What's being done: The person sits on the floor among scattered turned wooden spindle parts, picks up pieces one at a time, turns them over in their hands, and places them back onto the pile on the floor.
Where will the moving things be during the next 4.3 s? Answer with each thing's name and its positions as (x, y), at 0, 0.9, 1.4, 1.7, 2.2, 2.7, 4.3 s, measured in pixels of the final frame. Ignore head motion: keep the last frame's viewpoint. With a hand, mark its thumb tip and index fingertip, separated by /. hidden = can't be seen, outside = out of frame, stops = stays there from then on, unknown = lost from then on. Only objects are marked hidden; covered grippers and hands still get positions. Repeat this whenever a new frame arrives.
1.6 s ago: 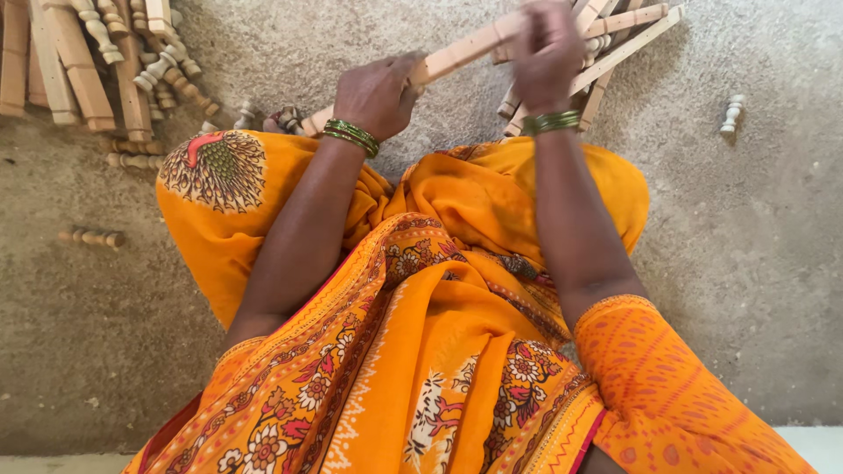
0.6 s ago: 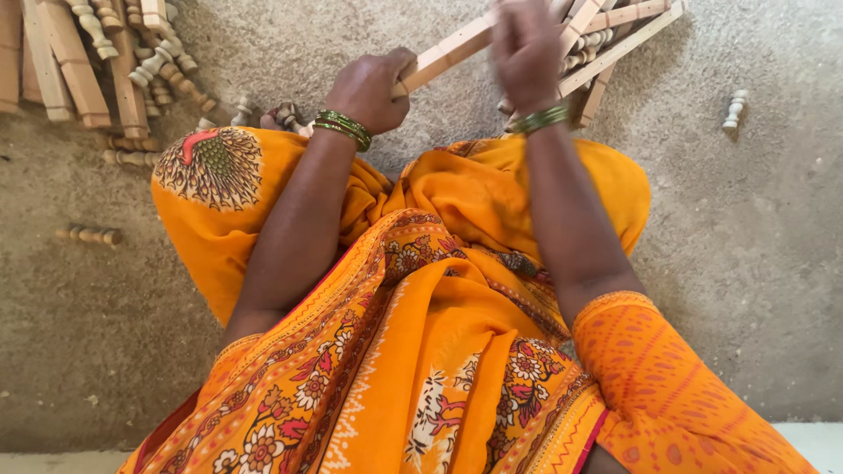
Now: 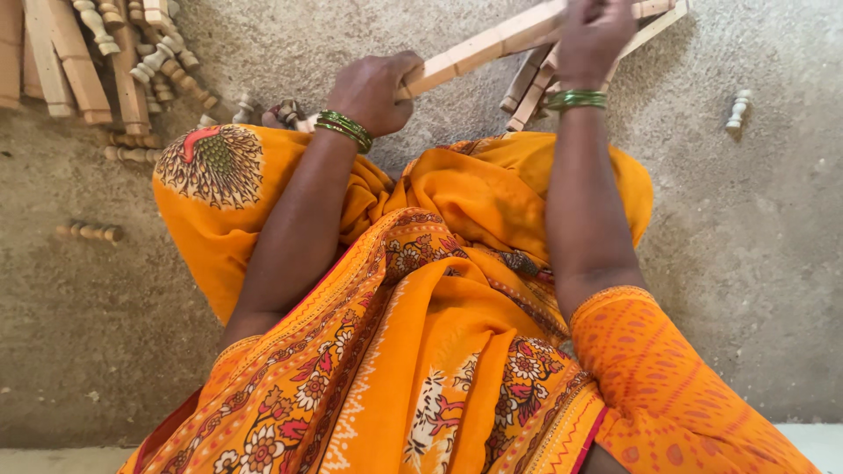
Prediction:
long square wooden leg: (468, 53) (456, 40) (449, 46) (452, 46) (440, 39) (453, 47) (441, 39)
left hand: (402, 92)/(413, 73) (422, 92)/(420, 43) (416, 85)/(414, 51) (412, 85)/(413, 49) (412, 79)/(411, 45) (410, 87)/(418, 60) (412, 84)/(415, 36)
right hand: outside (503, 7)/(506, 12) (482, 23)/(485, 36) outside (444, 53)/(440, 52) (490, 15)/(493, 21) (504, 9)/(500, 12)

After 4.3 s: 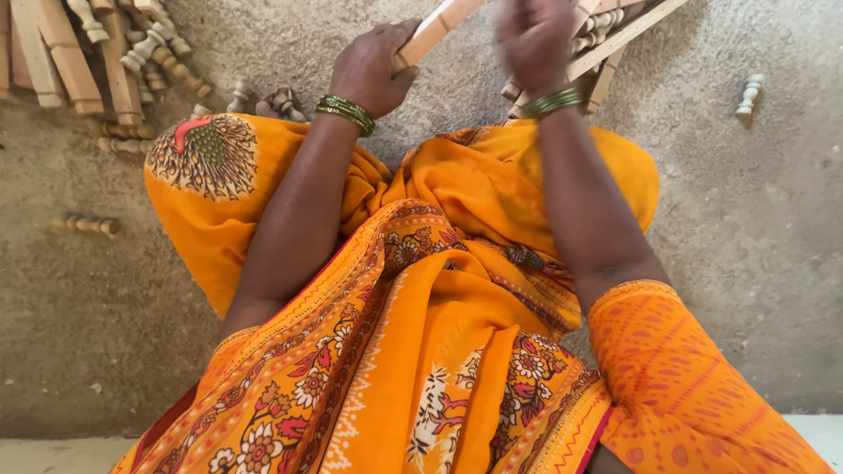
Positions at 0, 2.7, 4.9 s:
long square wooden leg: (441, 24) (427, 24) (392, 27)
left hand: (412, 71)/(415, 20) (408, 37)/(417, 10) unknown
right hand: outside (471, 6)/(474, 25) outside/(527, 32)

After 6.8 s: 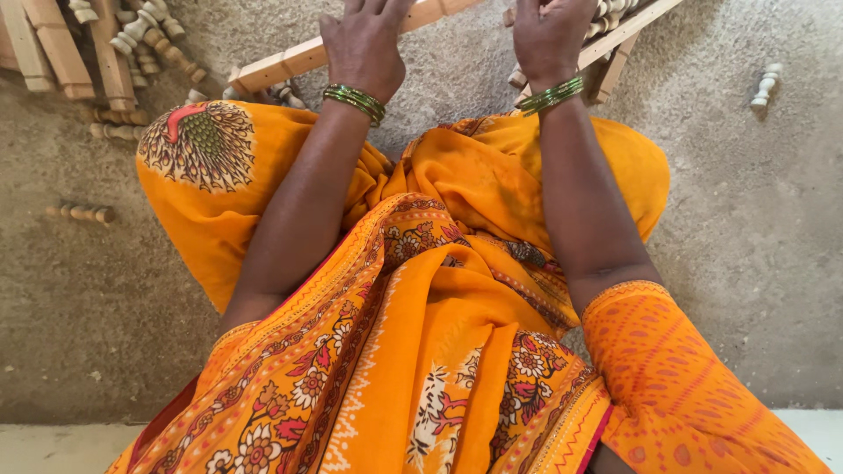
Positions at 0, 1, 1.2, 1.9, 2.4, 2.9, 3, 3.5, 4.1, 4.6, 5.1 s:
long square wooden leg: (411, 16) (406, 11) (414, 11) (444, 11) (245, 10) (255, 14) (244, 23) (252, 26) (234, 20) (227, 19) (225, 21)

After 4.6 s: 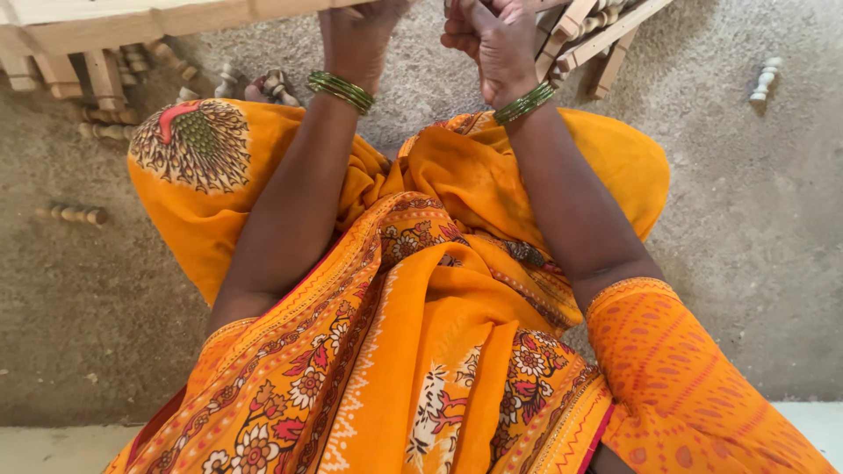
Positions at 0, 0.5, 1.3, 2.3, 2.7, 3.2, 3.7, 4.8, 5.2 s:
long square wooden leg: (217, 13) (216, 16) (391, 24) (408, 30) (408, 33) (409, 36) (412, 39) (417, 33) (419, 40)
left hand: outside/(412, 1) outside/(419, 2) outside outside/(414, 17) (407, 1)/(416, 23) (410, 0)/(422, 11) (409, 4)/(424, 13) outside/(427, 11) (415, 5)/(429, 13)
right hand: outside/(460, 2) outside (424, 41)/(420, 43) (419, 48)/(420, 49) (425, 45)/(425, 46) (427, 34)/(428, 37) (428, 30)/(429, 32) (429, 48)/(430, 49) (435, 31)/(433, 29)

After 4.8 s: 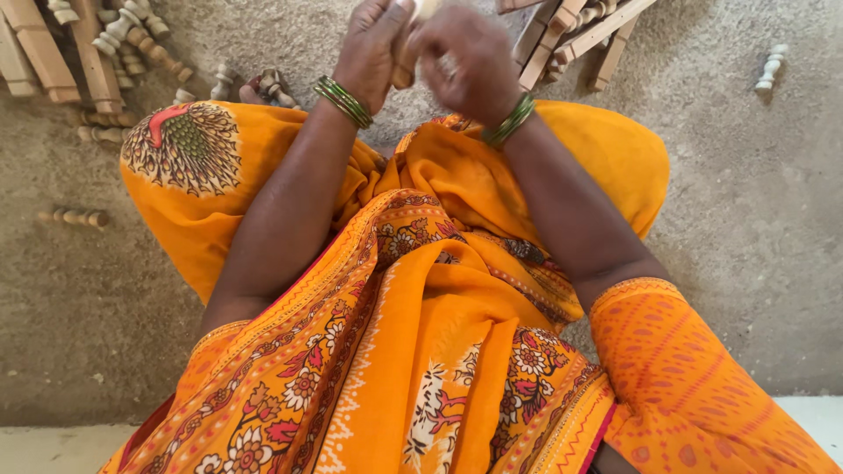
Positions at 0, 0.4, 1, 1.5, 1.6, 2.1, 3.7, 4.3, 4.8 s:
left hand: outside/(424, 6) (412, 0)/(425, 8) (435, 22)/(434, 11) outside outside (408, 12)/(418, 2) (421, 5)/(424, 13) (439, 51)/(428, 7) (389, 2)/(411, 19)
right hand: (426, 43)/(427, 44) (432, 26)/(429, 24) outside/(458, 7) (409, 49)/(406, 43) (422, 31)/(418, 24) (435, 14)/(434, 14) unknown

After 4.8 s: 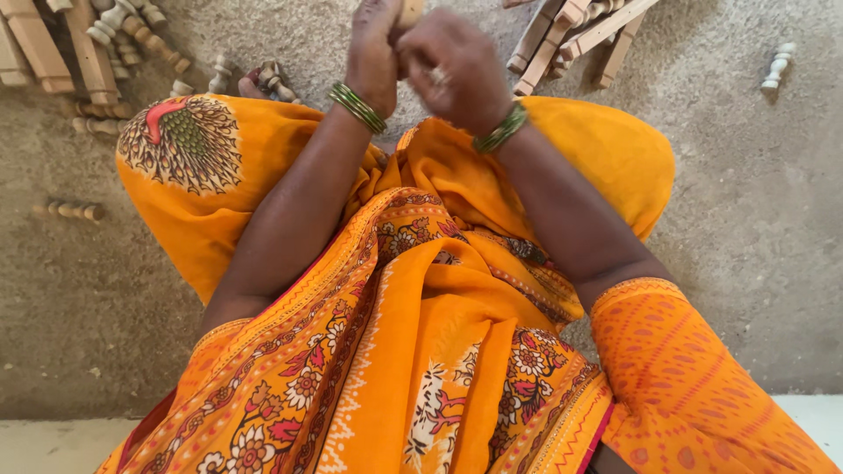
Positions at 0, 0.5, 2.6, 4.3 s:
long square wooden leg: (411, 13) (429, 26) (414, 33) (405, 29)
left hand: outside/(413, 11) (411, 5)/(427, 14) outside/(423, 5) outside/(414, 3)
right hand: (414, 43)/(415, 42) outside/(446, 9) (422, 36)/(420, 39) (453, 15)/(453, 18)

